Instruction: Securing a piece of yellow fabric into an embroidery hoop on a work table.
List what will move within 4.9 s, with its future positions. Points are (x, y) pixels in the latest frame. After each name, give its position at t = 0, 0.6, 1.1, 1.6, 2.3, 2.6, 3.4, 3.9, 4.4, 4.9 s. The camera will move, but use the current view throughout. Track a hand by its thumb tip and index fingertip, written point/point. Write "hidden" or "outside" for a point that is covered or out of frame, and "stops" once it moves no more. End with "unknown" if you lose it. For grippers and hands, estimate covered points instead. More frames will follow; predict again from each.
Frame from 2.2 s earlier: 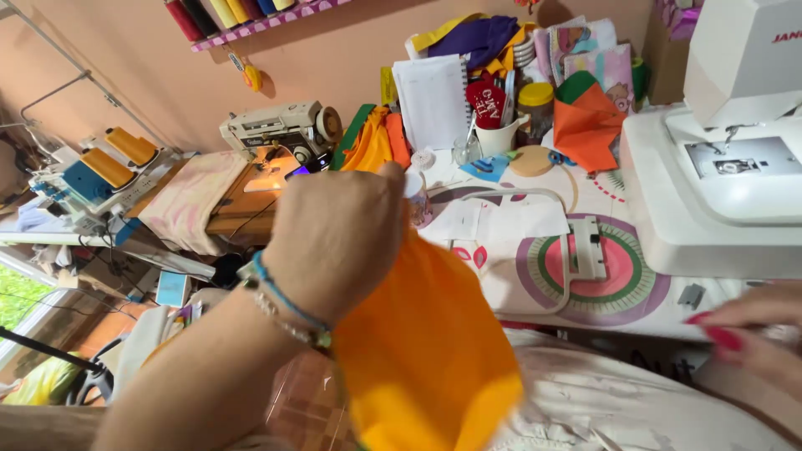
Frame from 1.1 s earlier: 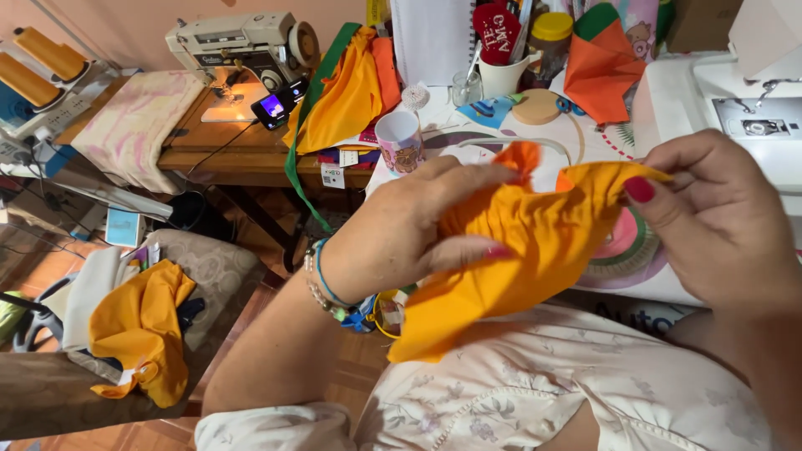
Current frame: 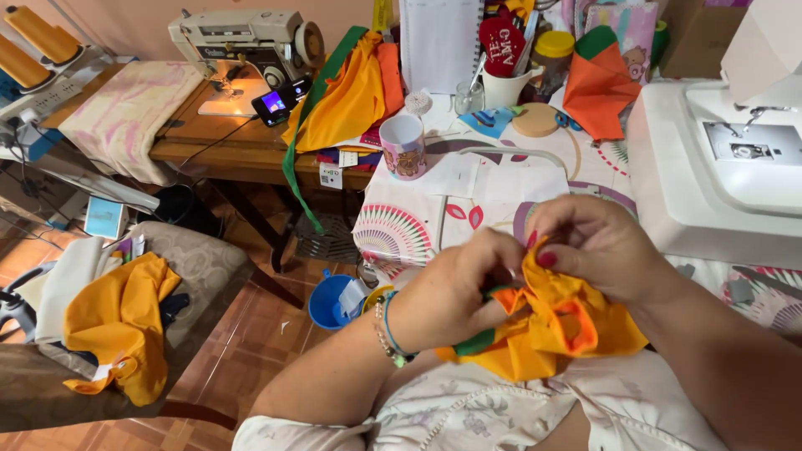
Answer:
yellow fabric garment with orange ruffle and green strap: (551, 323) (498, 277) (448, 277) (381, 276) (510, 141) (510, 214) (505, 203) (500, 197) stops
left hand: (523, 306)/(512, 271) (400, 215)/(384, 223) (361, 260)/(333, 198) (240, 264)/(251, 260) (386, 181)/(358, 135) (437, 238)/(429, 223) (452, 217)/(466, 210) (483, 219)/(466, 214) (479, 216)/(456, 210) (471, 226)/(457, 233)
right hand: (541, 257)/(545, 237) (681, 200)/(596, 194) (550, 248)/(531, 233) (512, 239)/(484, 259) (676, 126)/(656, 110) (614, 267)/(621, 281) (583, 236)/(579, 222) (578, 241)/(575, 220) (565, 230)/(569, 205) (596, 272)/(592, 242)

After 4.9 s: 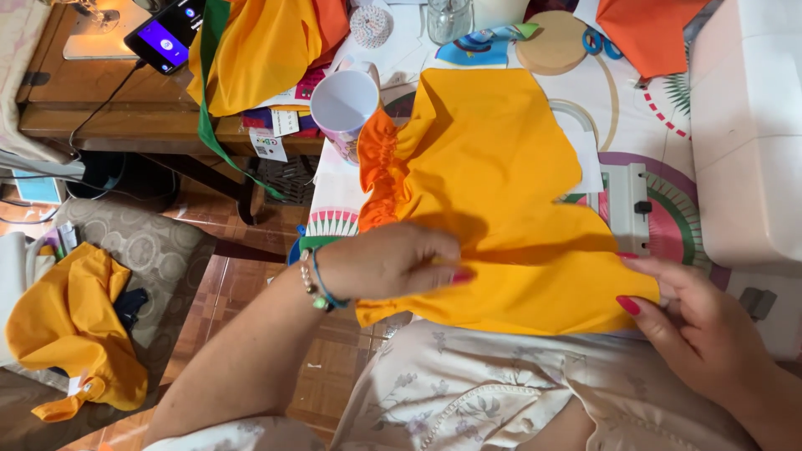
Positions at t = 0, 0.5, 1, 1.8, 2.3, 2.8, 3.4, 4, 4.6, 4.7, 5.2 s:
yellow fabric garment with orange ruffle and green strap: (495, 207) (503, 204) (504, 189) (511, 187) (511, 178) (506, 168) (518, 165) (504, 163) stops
left hand: (462, 281)/(441, 283) (460, 213)/(495, 182) (506, 223)/(519, 206) (477, 235)/(507, 177) (479, 219)/(450, 189) (457, 199)/(439, 201) (461, 184)/(451, 191) (576, 225)/(560, 198) (581, 218)/(575, 210) stops
right hand: (636, 311)/(632, 263) (621, 305)/(601, 278) (611, 282)/(589, 259) (603, 284)/(590, 263) (605, 262)/(594, 237) (595, 259)/(618, 224) (618, 297)/(627, 284) (617, 294)/(628, 287) (609, 311)/(615, 285) (607, 316)/(615, 283) (609, 312)/(606, 287)

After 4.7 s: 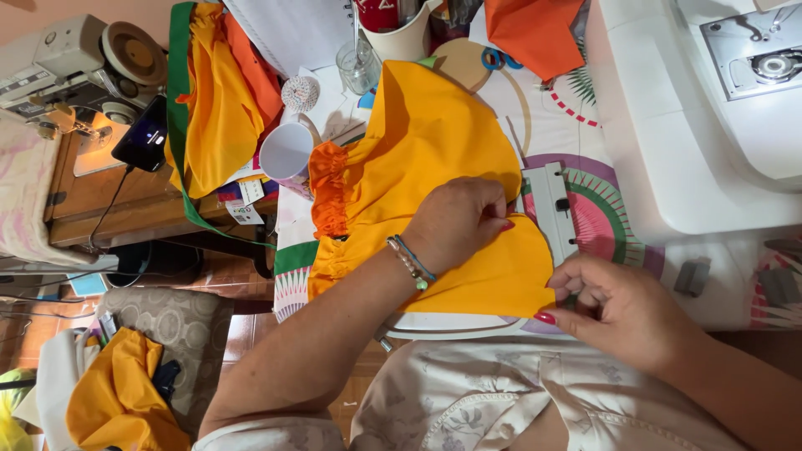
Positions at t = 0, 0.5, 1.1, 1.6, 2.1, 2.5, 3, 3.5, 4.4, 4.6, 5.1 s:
left hand: (509, 223)/(497, 220) (507, 224)/(494, 221) (508, 223)/(493, 220) (498, 227)/(490, 218) (451, 275)/(452, 270) (450, 215)/(434, 218) (439, 206)/(420, 186) (478, 223)/(456, 213) (475, 214)/(457, 207) stops
right hand: (551, 320)/(553, 285) (555, 315)/(546, 290) (557, 286)/(547, 264) (501, 330)/(501, 241) (498, 331)/(500, 243) (500, 330)/(501, 247) (499, 332)/(501, 247) (498, 333)/(500, 247) (497, 332)/(502, 248) (497, 333)/(500, 248) (500, 332)/(506, 248)

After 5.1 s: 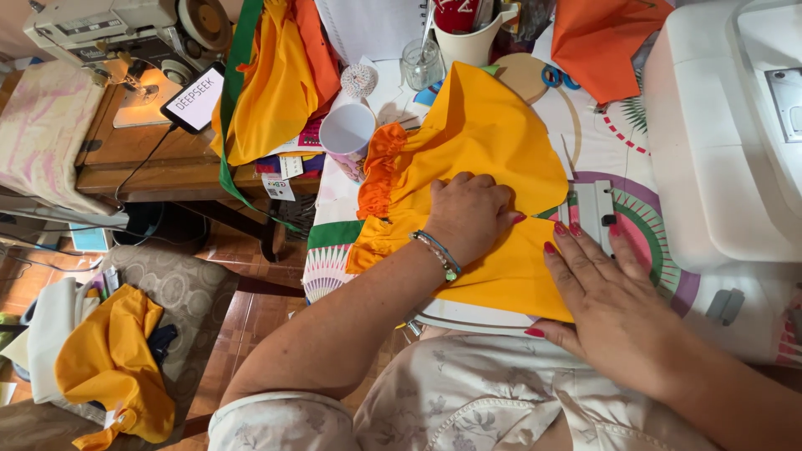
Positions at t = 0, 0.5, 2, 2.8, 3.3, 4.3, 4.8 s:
left hand: (521, 212)/(505, 208) (521, 212)/(506, 209) (365, 227)/(329, 203) (482, 267)/(479, 228) (473, 273)/(471, 230) (370, 204)/(361, 198) (361, 194)/(354, 180)
right hand: (532, 331)/(549, 251) (542, 282)/(520, 237) (516, 297)/(515, 240) (520, 301)/(519, 240) (480, 247)/(467, 212) (455, 266)/(450, 228) (443, 286)/(450, 233)

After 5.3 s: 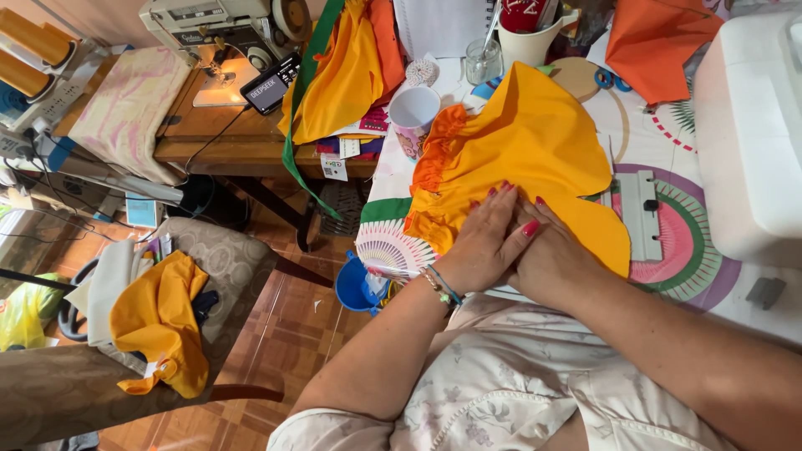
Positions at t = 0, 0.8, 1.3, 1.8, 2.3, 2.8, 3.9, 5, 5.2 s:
yellow fabric garment with orange ruffle and green strap: (516, 173) (509, 172) (508, 173) (506, 173) (509, 176) (511, 177) (515, 189) stops
left hand: (534, 230)/(515, 188) (546, 240)/(510, 204) (548, 250)/(510, 199) (552, 260)/(513, 200) (557, 265)/(513, 203) (561, 266)/(513, 203) (536, 336)/(550, 290) (511, 316)/(520, 285) (507, 320)/(524, 284)
right hand: (490, 258)/(490, 204) (519, 269)/(526, 213) (543, 278)/(545, 220) (546, 282)/(545, 220) (544, 282)/(549, 224) (564, 335)/(551, 311) (565, 316)/(545, 297) (558, 321)/(524, 289) (550, 318)/(525, 291)

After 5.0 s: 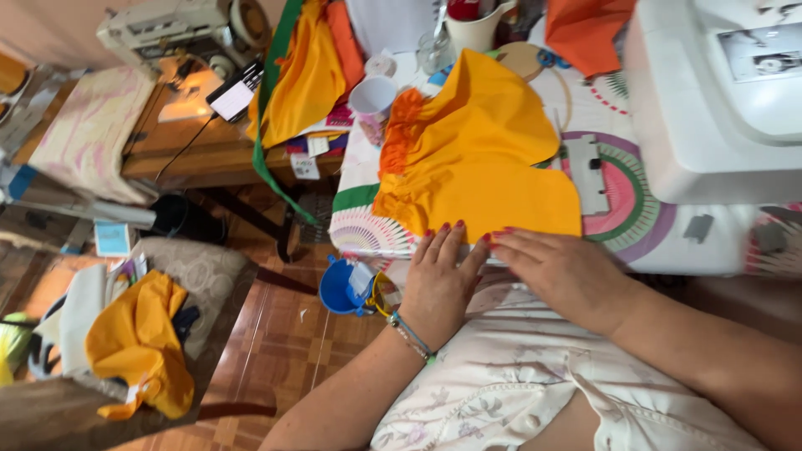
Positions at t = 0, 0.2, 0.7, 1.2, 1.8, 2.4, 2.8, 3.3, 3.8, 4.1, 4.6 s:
left hand: (481, 271)/(486, 241) (480, 280)/(490, 241) (479, 282)/(493, 238) (488, 278)/(495, 241) (488, 284)/(479, 239) (487, 278)/(477, 238) (487, 280)/(477, 237) (485, 279)/(483, 236) (484, 276)/(481, 235) (522, 287)/(477, 233) (489, 261)/(482, 234)
right hand: (525, 272)/(491, 245) (518, 270)/(492, 248) (519, 274)/(492, 249) (516, 275)/(491, 250) (521, 284)/(494, 253) (521, 287)/(495, 254) (521, 288)/(493, 253) (519, 289)/(495, 252) (523, 294)/(493, 252) (507, 140)/(496, 121) outside

